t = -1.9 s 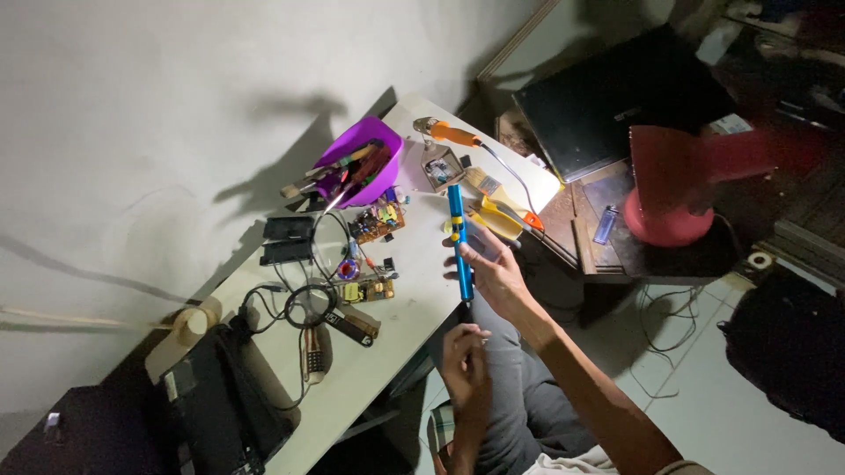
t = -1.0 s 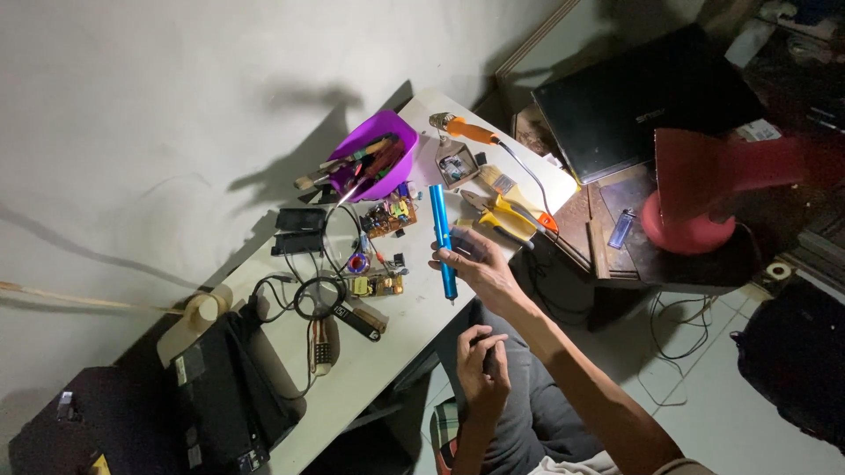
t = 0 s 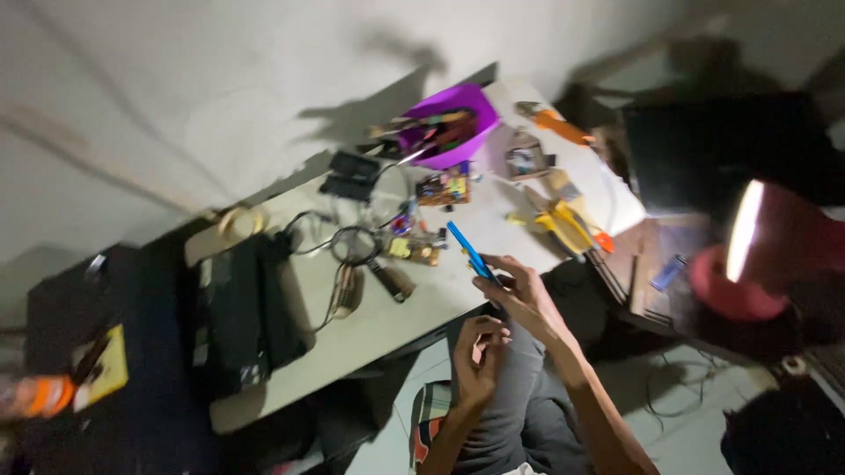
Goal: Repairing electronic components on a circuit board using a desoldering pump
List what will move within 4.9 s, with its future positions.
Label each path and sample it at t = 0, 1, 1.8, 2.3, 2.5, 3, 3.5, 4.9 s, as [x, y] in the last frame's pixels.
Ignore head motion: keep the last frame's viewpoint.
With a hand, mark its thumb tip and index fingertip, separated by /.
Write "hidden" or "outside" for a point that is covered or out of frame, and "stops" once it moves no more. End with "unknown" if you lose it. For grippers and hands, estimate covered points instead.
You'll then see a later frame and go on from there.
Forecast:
blue desoldering pump: [477, 260] [310, 304] [307, 283] [358, 281] [380, 278] [363, 278] [376, 290] [367, 317]
narrow circuit board with green underside: [415, 249] [415, 249] [421, 252] [448, 267] [460, 269] [489, 251] stops
left hand: [497, 334]/[506, 327] [321, 302]/[324, 320] [317, 276]/[312, 290] [360, 274]/[362, 286] [388, 273]/[382, 282] [371, 276]/[367, 284] [386, 298]/[371, 297] [377, 324]/[358, 313]
right hand: [475, 282]/[471, 258] [450, 333]/[442, 313] [430, 271]/[432, 246] [456, 280]/[453, 260] [469, 281]/[466, 261] [492, 263]/[497, 240] [548, 243]/[562, 227] [504, 368]/[496, 359]

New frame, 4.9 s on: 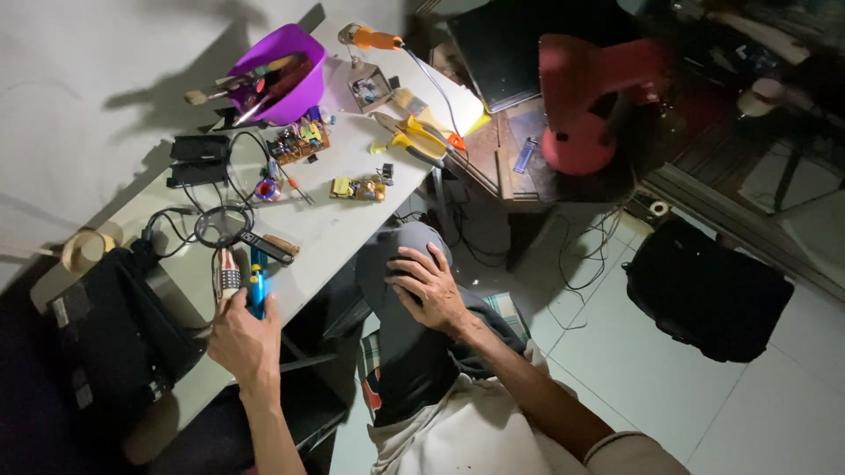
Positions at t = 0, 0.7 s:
right hand: [395, 285]/[386, 281] [399, 333]/[384, 321]

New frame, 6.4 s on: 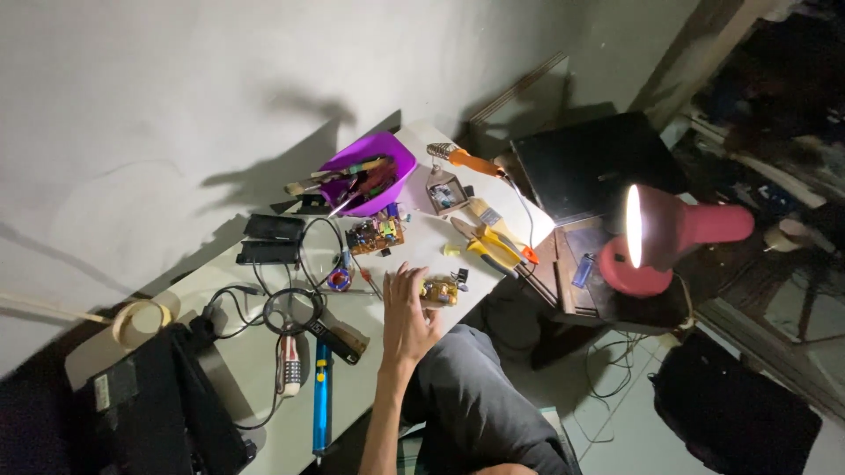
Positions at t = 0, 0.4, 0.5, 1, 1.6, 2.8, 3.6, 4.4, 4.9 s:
yellow-handled pliers: [490, 245] [490, 245] [490, 245] [490, 245] [485, 244] [453, 255] stops
left hand: [431, 312]/[427, 268] [428, 309]/[423, 271] [427, 308]/[425, 274] [444, 306]/[432, 278] [436, 300]/[425, 271] [430, 295]/[412, 266] [435, 296]/[401, 268] [436, 293]/[399, 268] [433, 296]/[382, 266]

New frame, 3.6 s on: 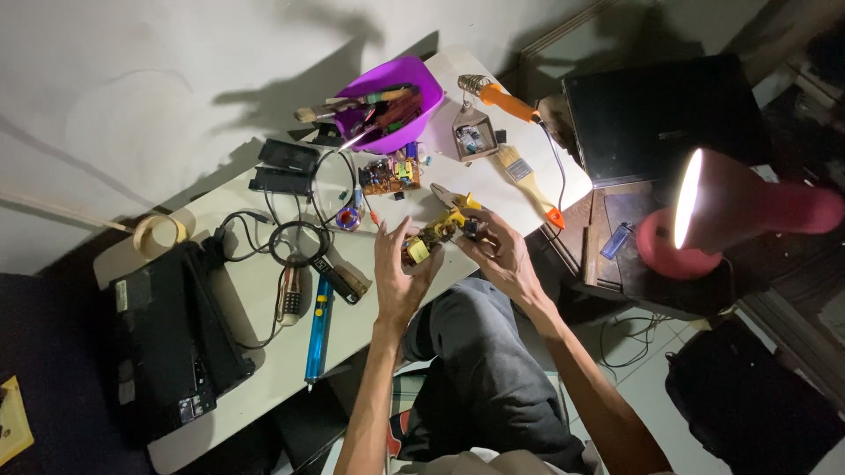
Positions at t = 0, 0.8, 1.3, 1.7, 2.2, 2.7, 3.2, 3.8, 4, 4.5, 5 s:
narrow circuit board with green underside: [434, 237] [436, 244] [436, 244] [442, 235] [462, 240] [453, 237] [435, 236] [438, 239] [426, 239] [461, 244] [443, 250]
left hand: [442, 251]/[409, 217] [443, 249]/[405, 218] [439, 250]/[388, 212] [430, 247]/[413, 221] [441, 241]/[433, 235] [428, 236]/[425, 236] [414, 237]/[411, 242] [414, 238]/[406, 254] [404, 233]/[393, 251] [445, 226]/[442, 228] [439, 217]/[438, 222]
right hand: [459, 243]/[465, 213] [445, 253]/[459, 231] [441, 256]/[452, 227] [455, 239]/[462, 221] [484, 227]/[487, 208] [499, 233]/[502, 216] [459, 261]/[465, 245] [462, 254]/[455, 233] [456, 254]/[450, 236] [475, 279]/[475, 254] [435, 292]/[457, 252]

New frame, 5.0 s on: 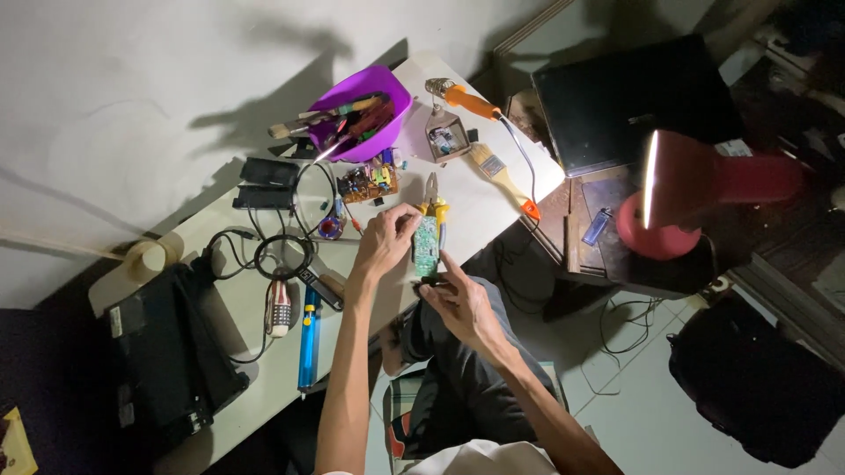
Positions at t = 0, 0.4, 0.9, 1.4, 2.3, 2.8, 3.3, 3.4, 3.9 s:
narrow circuit board with green underside: [425, 247] [412, 248] [408, 247] [409, 240] [389, 239] [379, 238] [383, 230] [384, 230] [368, 230]
yellow-handled pliers: [433, 212] [433, 212] [434, 216] [433, 218] [428, 218] [425, 212] [428, 220] [426, 221] [401, 214]
left hand: [419, 216]/[419, 221] [421, 217]/[422, 221] [419, 213]/[421, 210] [425, 242]/[410, 222] [384, 227]/[388, 216] [367, 221]/[366, 217] [377, 217]/[379, 211] [378, 218]/[379, 211] [362, 218]/[368, 209]
right hand: [418, 288]/[438, 247] [428, 284]/[425, 255] [446, 215]/[432, 193] [445, 228]/[430, 193] [445, 227]/[445, 197] [432, 219]/[427, 189] [428, 221]/[425, 207] [427, 223]/[427, 213] [424, 244]/[411, 194]

